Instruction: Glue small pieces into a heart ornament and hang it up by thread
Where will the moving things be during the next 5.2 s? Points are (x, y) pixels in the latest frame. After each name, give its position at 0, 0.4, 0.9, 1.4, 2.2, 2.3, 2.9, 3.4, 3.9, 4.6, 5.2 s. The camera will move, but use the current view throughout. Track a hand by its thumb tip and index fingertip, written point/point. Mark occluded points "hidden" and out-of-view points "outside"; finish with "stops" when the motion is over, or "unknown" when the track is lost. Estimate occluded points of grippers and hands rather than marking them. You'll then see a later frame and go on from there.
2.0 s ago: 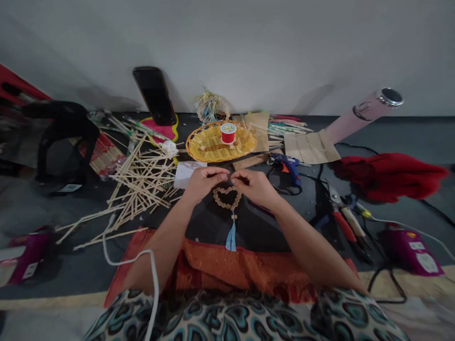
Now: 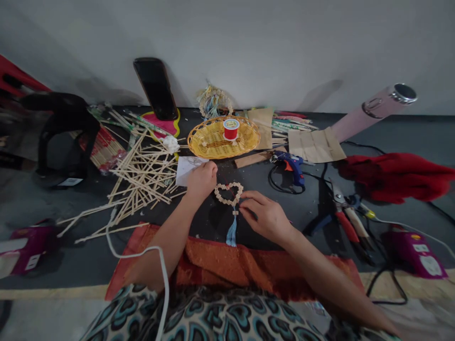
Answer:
heart ornament with blue tassel: (229, 194) (229, 194) (230, 196) (231, 198) (226, 194) (225, 198) (230, 221) (235, 220) (246, 227) (237, 243) (227, 231)
thin red thread: hidden hidden hidden hidden (238, 164) (238, 165) (239, 176) (238, 172) (236, 195) (234, 213) (231, 198)
left hand: (215, 170)/(216, 171) (222, 169)/(223, 171) (218, 169)/(220, 171) (219, 170)/(221, 172) (238, 170)/(233, 166) (239, 167)/(233, 164) (242, 186)/(238, 182) (238, 184)/(235, 182) (236, 218)/(235, 179) (232, 228)/(234, 208) (224, 217)/(227, 213)
right hand: (244, 209)/(240, 209) (240, 194)/(239, 195) (236, 207)/(231, 207) (241, 207)/(236, 208) (252, 169)/(246, 172) (253, 165)/(247, 168) (246, 180)/(238, 178) (227, 199)/(227, 197) (242, 197)/(242, 196) (237, 209)/(234, 197) (231, 186)/(230, 178)

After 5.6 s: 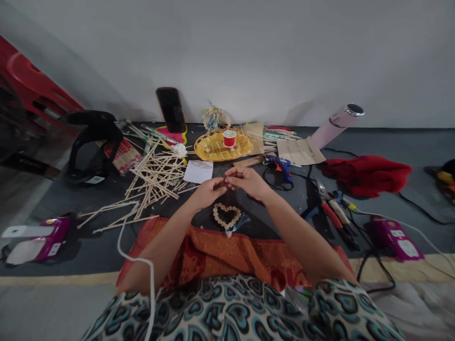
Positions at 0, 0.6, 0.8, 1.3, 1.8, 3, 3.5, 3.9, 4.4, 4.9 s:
right hand: (228, 180)/(226, 175) (237, 174)/(230, 168) (230, 180)/(222, 176) (236, 177)/(237, 183) (228, 187)/(228, 189) (228, 184)/(228, 186) (228, 187)/(230, 189) (229, 188)/(232, 188) (232, 190)/(227, 189) (233, 189)/(229, 188)

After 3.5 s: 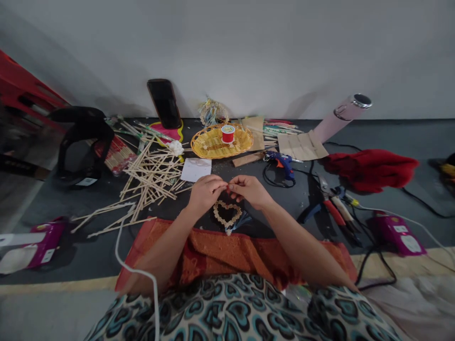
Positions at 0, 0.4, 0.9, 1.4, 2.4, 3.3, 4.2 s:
left hand: (225, 186)/(228, 186) (226, 188)/(229, 189) (227, 188)/(226, 188) (227, 188)/(227, 187) (232, 193)/(231, 178) stops
right hand: (228, 187)/(229, 188) (229, 188)/(232, 187) (232, 190)/(227, 188) (233, 188)/(228, 187) (235, 186)/(232, 187) (241, 175)/(239, 172) (233, 177)/(233, 179)

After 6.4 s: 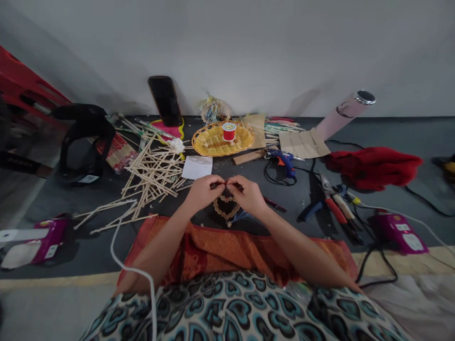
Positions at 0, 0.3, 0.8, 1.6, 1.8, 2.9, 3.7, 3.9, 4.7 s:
left hand: (224, 187)/(226, 186) (224, 183)/(227, 182) (224, 183)/(228, 182) (224, 185)/(225, 185) (227, 184)/(226, 186) (229, 184)/(229, 183) (234, 185)/(232, 188) stops
right hand: (230, 185)/(227, 186) (228, 180)/(229, 183) (227, 185)/(229, 186) (232, 184)/(229, 182) (231, 187)/(226, 187) (235, 184)/(232, 186) (236, 179)/(234, 181) (236, 178)/(234, 181) (232, 179)/(230, 180)

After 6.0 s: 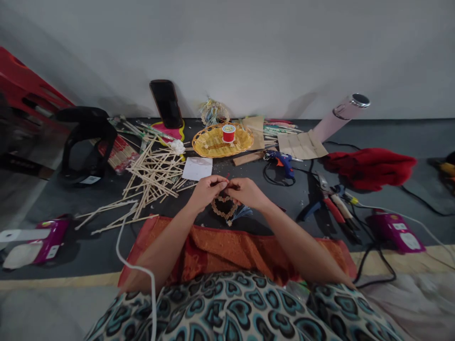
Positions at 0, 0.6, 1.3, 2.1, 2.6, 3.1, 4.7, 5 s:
heart ornament with blue tassel: (225, 207) (226, 208) (232, 207) (225, 179) (207, 165) (189, 162) (180, 176) (184, 172)
thin red thread: (229, 183) (228, 185) (233, 190) (230, 158) (203, 135) (184, 133) hidden hidden
left hand: (228, 184)/(228, 183) (225, 193)/(228, 181) (234, 187)/(232, 189) (232, 156)/(228, 161) (205, 137)/(203, 139) (183, 128)/(184, 132) (176, 147)/(179, 150) (185, 145)/(188, 152)
right hand: (227, 190)/(226, 194) (231, 192)/(230, 195) (238, 195)/(235, 197) (259, 164)/(257, 165) (224, 180)/(218, 180) (197, 189)/(195, 187) unknown

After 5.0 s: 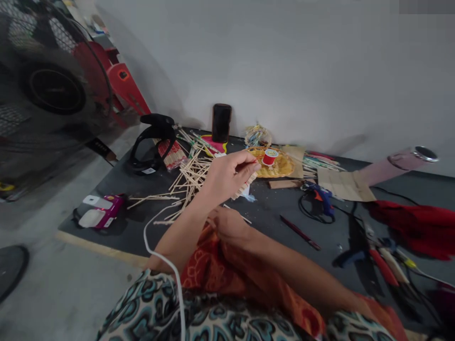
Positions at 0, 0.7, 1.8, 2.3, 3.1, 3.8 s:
heart ornament with blue tassel: (245, 186) (248, 230) (260, 236) (260, 235) (257, 232) (257, 232)
thin wooden stick: hidden hidden hidden (219, 150) (263, 173) (307, 216)
left hand: (260, 165)/(256, 170) (272, 211)/(270, 213) (271, 220)/(269, 222) (270, 222)/(268, 220) (263, 169)/(263, 172) (270, 210)/(263, 212)
right hand: (209, 221)/(207, 220) (281, 190)/(274, 193) (214, 163)/(215, 163) (226, 145)/(225, 151) (288, 178)/(276, 182) (329, 244)/(320, 241)

